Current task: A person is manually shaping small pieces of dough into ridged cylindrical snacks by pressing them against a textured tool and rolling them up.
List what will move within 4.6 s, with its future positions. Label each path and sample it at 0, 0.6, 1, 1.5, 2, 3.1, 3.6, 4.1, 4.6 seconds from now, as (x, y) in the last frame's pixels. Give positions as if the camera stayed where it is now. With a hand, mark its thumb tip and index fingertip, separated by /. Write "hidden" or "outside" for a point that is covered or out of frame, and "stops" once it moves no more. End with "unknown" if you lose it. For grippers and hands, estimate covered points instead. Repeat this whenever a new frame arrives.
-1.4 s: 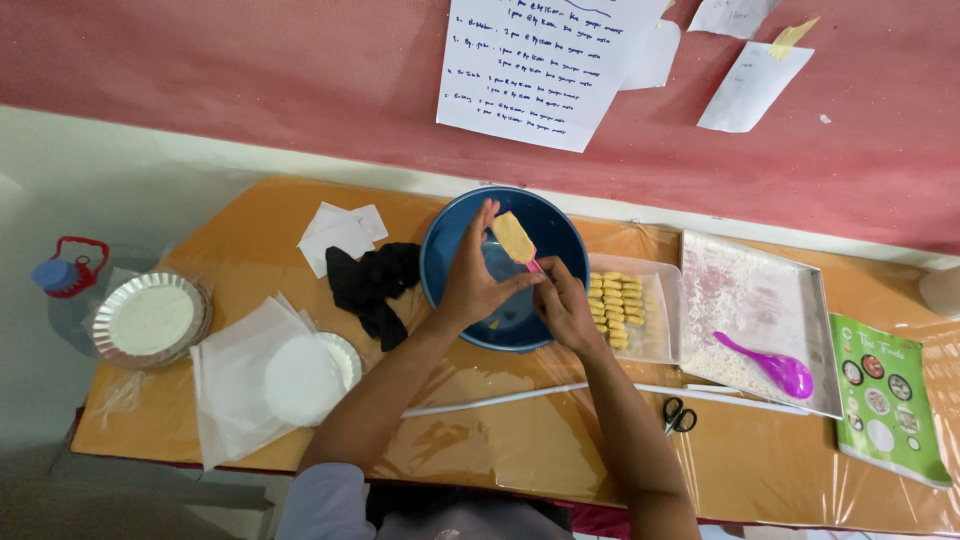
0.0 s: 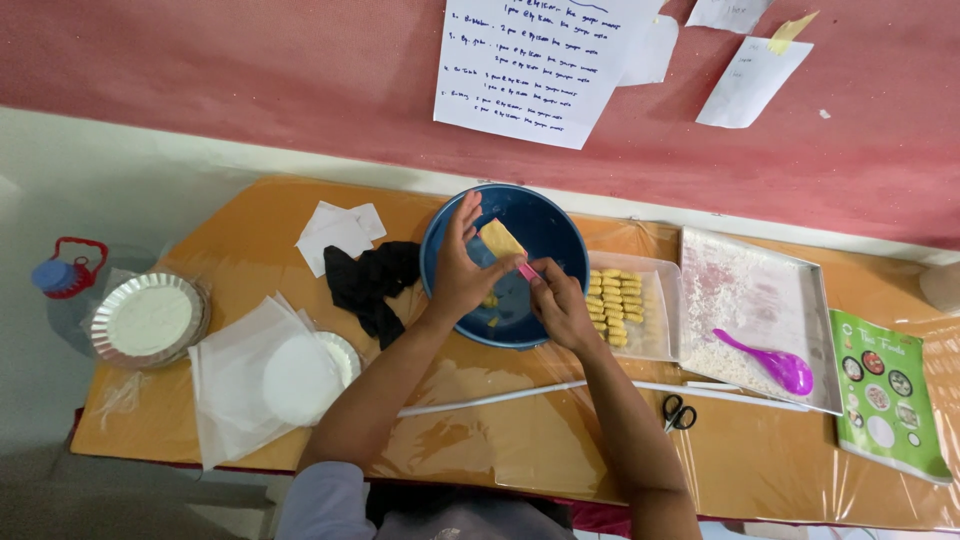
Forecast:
pink ridged plastic paddle: (513, 255) (511, 256) (510, 256) (512, 249) (520, 242) (522, 295) (525, 291) (526, 284) (525, 275)
yellow dough piece: (501, 240) (497, 241) (492, 237) (499, 228) (517, 214) (547, 285) (558, 279) (657, 271) (637, 319)
left hand: (525, 259)/(469, 192) (527, 262)/(471, 192) (513, 248)/(467, 193) (493, 230)/(465, 191) (522, 255)/(526, 256) (497, 297)/(515, 283) (498, 296)/(517, 280) (496, 294)/(512, 280) (501, 281)/(493, 289)
right hand: (538, 279)/(522, 279) (537, 280)/(521, 280) (537, 281)/(519, 280) (539, 276)/(522, 274) (524, 286)/(517, 279) (535, 303)/(560, 241) (554, 294)/(569, 246) (658, 278)/(662, 261) (640, 326)/(634, 317)

